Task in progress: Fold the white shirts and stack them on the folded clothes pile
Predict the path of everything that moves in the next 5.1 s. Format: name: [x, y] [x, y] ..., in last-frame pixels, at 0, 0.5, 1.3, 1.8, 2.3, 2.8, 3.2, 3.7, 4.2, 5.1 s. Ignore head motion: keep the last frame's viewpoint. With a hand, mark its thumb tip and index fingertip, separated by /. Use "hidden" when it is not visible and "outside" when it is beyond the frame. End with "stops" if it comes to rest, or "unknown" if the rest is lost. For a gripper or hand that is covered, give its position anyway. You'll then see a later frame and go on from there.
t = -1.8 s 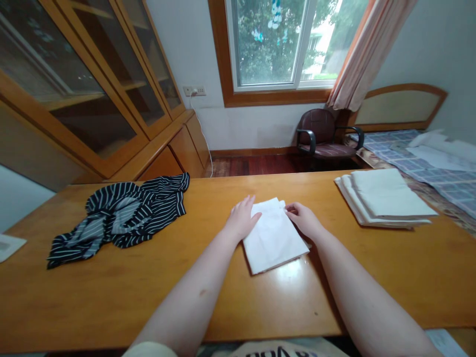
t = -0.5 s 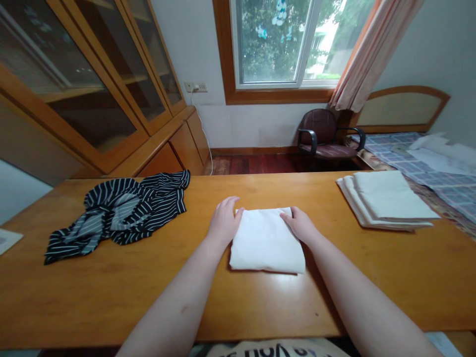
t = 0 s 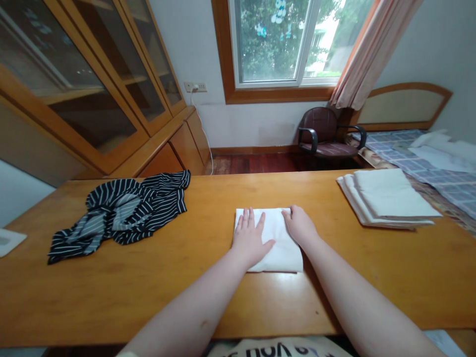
folded white shirt: [268, 240] [268, 240] [265, 240] [266, 239] [267, 240] [267, 240] [267, 240] [269, 241] [266, 239] [281, 224]
left hand: [274, 241]/[264, 213] [274, 241]/[258, 213] [239, 209]/[238, 211] [238, 210]/[237, 208] [269, 235]/[267, 218] [264, 230]/[253, 212] [257, 228]/[254, 213] [258, 226]/[257, 212] [245, 211]/[251, 205] [249, 223]/[249, 214]
right hand: [284, 210]/[286, 212] [274, 221]/[265, 210] [285, 209]/[284, 208] [283, 209]/[284, 212] [272, 225]/[266, 214] [271, 225]/[269, 211] [262, 240]/[259, 222] [272, 266]/[271, 232] [265, 242]/[268, 214] [278, 223]/[289, 206]

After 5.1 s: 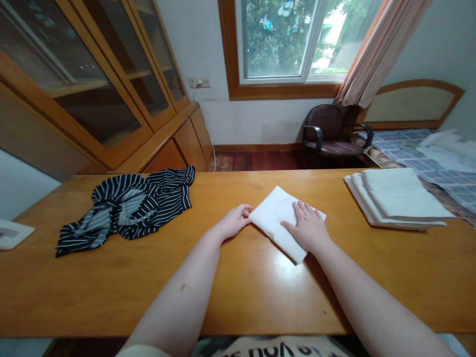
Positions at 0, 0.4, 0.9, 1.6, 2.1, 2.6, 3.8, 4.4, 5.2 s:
folded white shirt: [287, 222] [288, 224] [287, 224] [286, 223] [278, 236] stops
left hand: [254, 220]/[254, 211] [255, 224]/[255, 221] [251, 218]/[251, 219] [243, 209]/[241, 213] [251, 214]/[247, 205] [270, 228]/[269, 213] [263, 252]/[261, 211] [285, 255]/[275, 219] [254, 217]/[242, 210]
right hand: [283, 221]/[295, 204] [284, 223]/[293, 204] [283, 222]/[293, 204] [283, 222]/[294, 204] [290, 218]/[295, 209] [282, 223]/[282, 206] [280, 225]/[285, 205] [283, 222]/[285, 205] [289, 215]/[294, 211]

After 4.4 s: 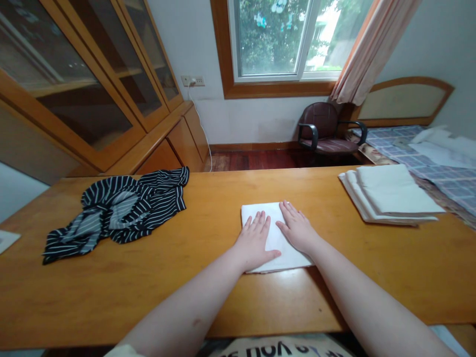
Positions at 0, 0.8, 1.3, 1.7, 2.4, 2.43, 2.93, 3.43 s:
folded white shirt: [274, 236] [274, 236] [272, 235] [270, 232] [263, 216] [263, 215] [265, 211] [263, 231]
left hand: [281, 254]/[270, 218] [250, 217]/[237, 211] [254, 214]/[253, 206] [246, 214]/[260, 214] [237, 202]/[245, 200] [237, 202]/[243, 199] [223, 197]/[243, 197] [245, 214]/[247, 198]
right hand: [278, 221]/[280, 204] [285, 214]/[290, 209] [284, 211]/[285, 206] [286, 212]/[277, 213] [290, 225]/[279, 220] [292, 220]/[279, 217] [289, 212]/[279, 207] [285, 224]/[275, 215]

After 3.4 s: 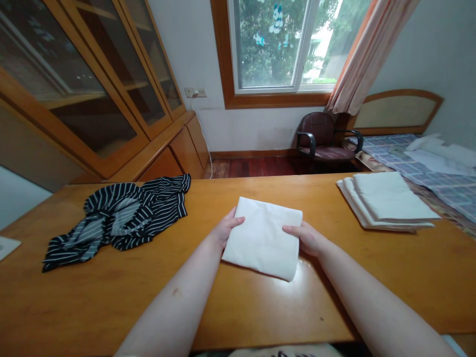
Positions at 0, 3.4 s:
folded white shirt: [264, 237] [394, 196]
right hand: [285, 230]/[275, 221] [389, 197]/[410, 200]

